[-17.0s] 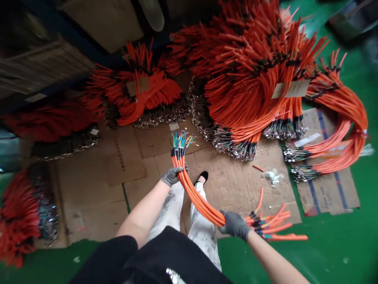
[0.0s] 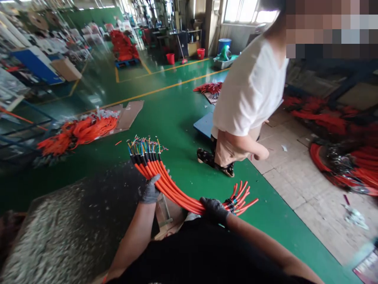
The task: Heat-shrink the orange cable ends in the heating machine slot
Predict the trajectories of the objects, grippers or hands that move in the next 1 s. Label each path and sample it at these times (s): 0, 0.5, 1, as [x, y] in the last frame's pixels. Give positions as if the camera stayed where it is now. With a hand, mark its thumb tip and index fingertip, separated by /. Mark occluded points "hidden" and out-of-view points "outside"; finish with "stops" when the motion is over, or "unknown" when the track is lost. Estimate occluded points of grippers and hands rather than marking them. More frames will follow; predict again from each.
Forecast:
bundle of orange cables: [179, 197] [188, 176] [237, 147]
left hand: [160, 174]/[160, 164] [181, 150]/[181, 146] [241, 124]/[240, 123]
right hand: [203, 214]/[201, 207] [205, 195]/[203, 192] [246, 172]/[244, 168]

